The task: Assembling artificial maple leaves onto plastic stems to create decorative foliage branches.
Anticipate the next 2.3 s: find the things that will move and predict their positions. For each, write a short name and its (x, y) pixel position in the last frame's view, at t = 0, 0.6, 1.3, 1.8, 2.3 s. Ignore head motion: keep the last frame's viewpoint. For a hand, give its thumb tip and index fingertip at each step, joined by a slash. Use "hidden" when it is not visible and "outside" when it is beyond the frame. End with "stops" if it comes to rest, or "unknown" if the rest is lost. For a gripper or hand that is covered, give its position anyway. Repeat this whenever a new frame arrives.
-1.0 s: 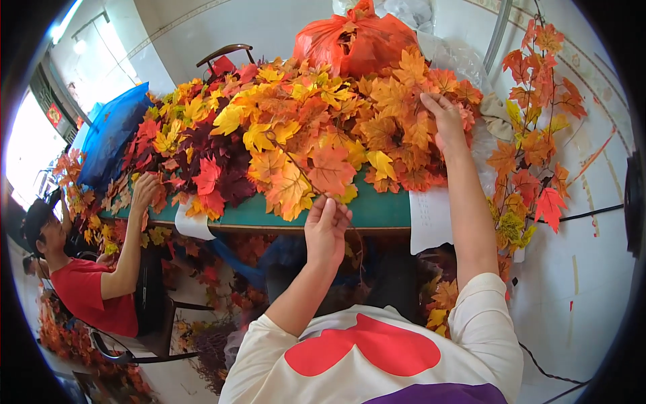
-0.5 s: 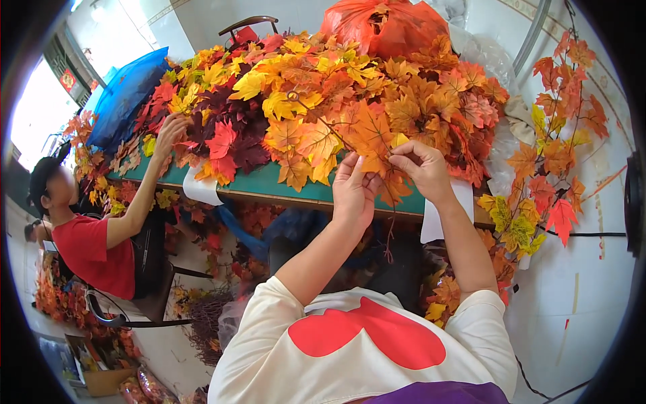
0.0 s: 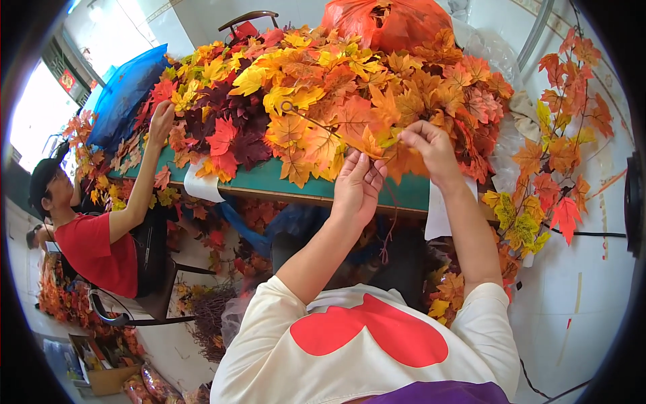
brown plastic stem with maple leaves: (343, 139) (346, 146) (349, 154) (374, 165) (372, 169)
orange maple leaf sprig: hidden (415, 99) (411, 145) (387, 211) (389, 216)
right hand: (405, 134)/(403, 135) (437, 82)/(442, 80) (433, 144)/(427, 143) (400, 199)/(399, 193) (398, 201)/(399, 197)

